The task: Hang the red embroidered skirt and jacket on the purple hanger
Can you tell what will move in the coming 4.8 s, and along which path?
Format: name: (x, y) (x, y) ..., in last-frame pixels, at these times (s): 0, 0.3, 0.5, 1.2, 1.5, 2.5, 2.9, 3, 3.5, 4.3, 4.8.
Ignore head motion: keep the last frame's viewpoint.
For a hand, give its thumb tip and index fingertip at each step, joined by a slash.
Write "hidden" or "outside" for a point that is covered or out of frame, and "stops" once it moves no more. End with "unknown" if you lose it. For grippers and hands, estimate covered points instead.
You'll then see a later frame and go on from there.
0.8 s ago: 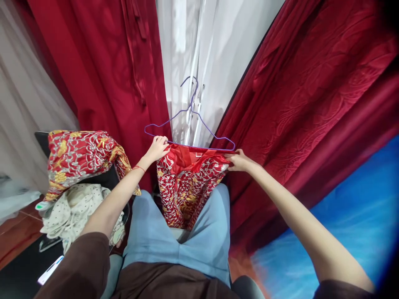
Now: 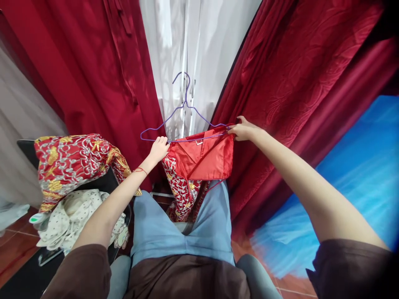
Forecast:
red embroidered skirt: (195, 170) (194, 171) (196, 171) (189, 174) (189, 173) (183, 166) (186, 169) (187, 167) (182, 170) stops
left hand: (168, 150)/(168, 148) (170, 150)/(170, 150) (176, 152)/(175, 150) (158, 171)/(154, 166) (151, 155)/(151, 157) (138, 102)/(134, 104) (154, 123)/(152, 123) (153, 123)/(153, 123) (160, 123)/(156, 127) (158, 130)/(152, 116) (160, 128)/(157, 125)
right hand: (234, 137)/(229, 138) (220, 123)/(216, 125) (211, 127)/(210, 128) (205, 139)/(200, 132) (207, 138)/(202, 132) (214, 134)/(212, 123) (215, 136)/(214, 126) (214, 136)/(214, 126) (193, 135)/(187, 133) (171, 137)/(162, 136) (168, 128)/(168, 130)

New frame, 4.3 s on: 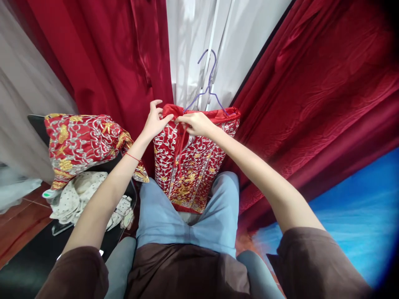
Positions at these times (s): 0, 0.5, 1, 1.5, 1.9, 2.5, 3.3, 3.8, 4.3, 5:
red embroidered skirt: (192, 159) (190, 161) (188, 161) (189, 157) (192, 159) (197, 157) (193, 159) (192, 151) (192, 151) (195, 149)
left hand: (173, 116)/(167, 101) (175, 115)/(171, 112) (176, 115)/(172, 113) (172, 116)/(168, 114) (165, 112)/(163, 121) (157, 105)/(155, 114) (175, 127)/(154, 114) (164, 157)/(161, 154) (169, 168)/(166, 163) (171, 159)/(172, 158)
right hand: (186, 126)/(175, 124) (184, 116)/(183, 119) unknown

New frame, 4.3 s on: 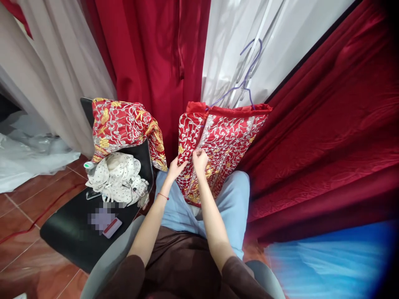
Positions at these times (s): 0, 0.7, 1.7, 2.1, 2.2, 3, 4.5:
red embroidered skirt: (213, 148) (217, 146) (219, 142) (213, 143) (213, 143) (213, 143) (216, 156)
left hand: (188, 160)/(186, 155) (191, 152)/(192, 152) (186, 161)/(185, 159) (128, 204)/(132, 204) (108, 226)/(112, 221) (92, 233)/(96, 224) (202, 84)/(203, 91)
right hand: (195, 151)/(195, 153) (194, 146)/(194, 151) (197, 118)/(198, 125) (168, 161)/(171, 167) (157, 175)/(161, 180) (158, 187)/(163, 191) (269, 115)/(272, 115)

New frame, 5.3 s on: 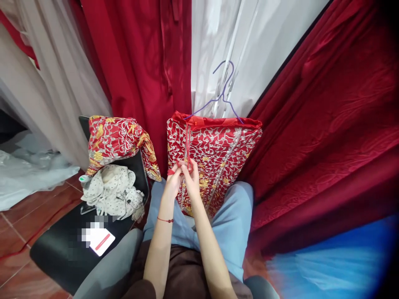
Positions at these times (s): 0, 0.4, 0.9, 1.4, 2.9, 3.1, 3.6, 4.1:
left hand: (184, 165)/(185, 163) (187, 169)/(187, 168) (188, 166)/(190, 168) (188, 158)/(186, 169) (183, 162)/(183, 166) (176, 141)/(175, 144) (192, 125)/(189, 124) (189, 121)/(189, 123)
right hand: (183, 164)/(186, 159) (194, 165)/(191, 167) (184, 171)/(182, 178) (182, 177)/(179, 181) (188, 163)/(186, 159) (217, 144)/(213, 139) (205, 126)/(205, 121) (191, 117)/(192, 123)

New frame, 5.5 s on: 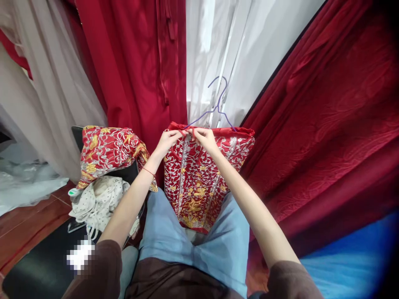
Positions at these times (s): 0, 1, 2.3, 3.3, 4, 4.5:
left hand: (184, 131)/(185, 133) (190, 143)/(184, 146) (179, 132)/(179, 133) (171, 138)/(172, 139) (184, 129)/(184, 130) (188, 134)/(181, 136)
right hand: (190, 129)/(187, 134) (187, 141)/(185, 141) (191, 140)/(193, 137) (191, 134)/(187, 130) (200, 131)/(195, 129) (198, 130)/(200, 129)

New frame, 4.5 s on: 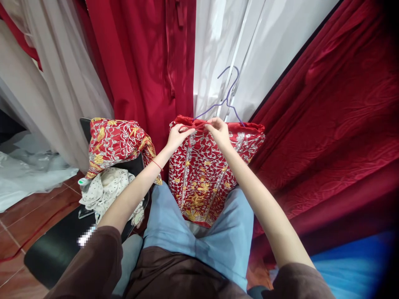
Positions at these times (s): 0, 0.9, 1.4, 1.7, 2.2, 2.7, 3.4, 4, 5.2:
red embroidered skirt: (208, 170) (208, 170) (208, 170) (208, 169) (209, 170) (207, 170) (209, 162) (209, 168) (212, 170)
left hand: (194, 129)/(187, 131) (193, 126)/(185, 132) (194, 126)/(186, 131) (186, 117)/(183, 127) (186, 117)/(183, 123) (186, 118)/(186, 113) (177, 108)/(178, 108) (180, 114)/(177, 112) (175, 139)/(175, 138)
right hand: (205, 124)/(208, 124) (200, 148)/(198, 147) (196, 131)/(199, 133) (204, 126)/(206, 128) (209, 123)/(209, 126) (226, 129)/(228, 120) (264, 125)/(270, 128) (259, 128)/(262, 128) (253, 152)/(253, 156)

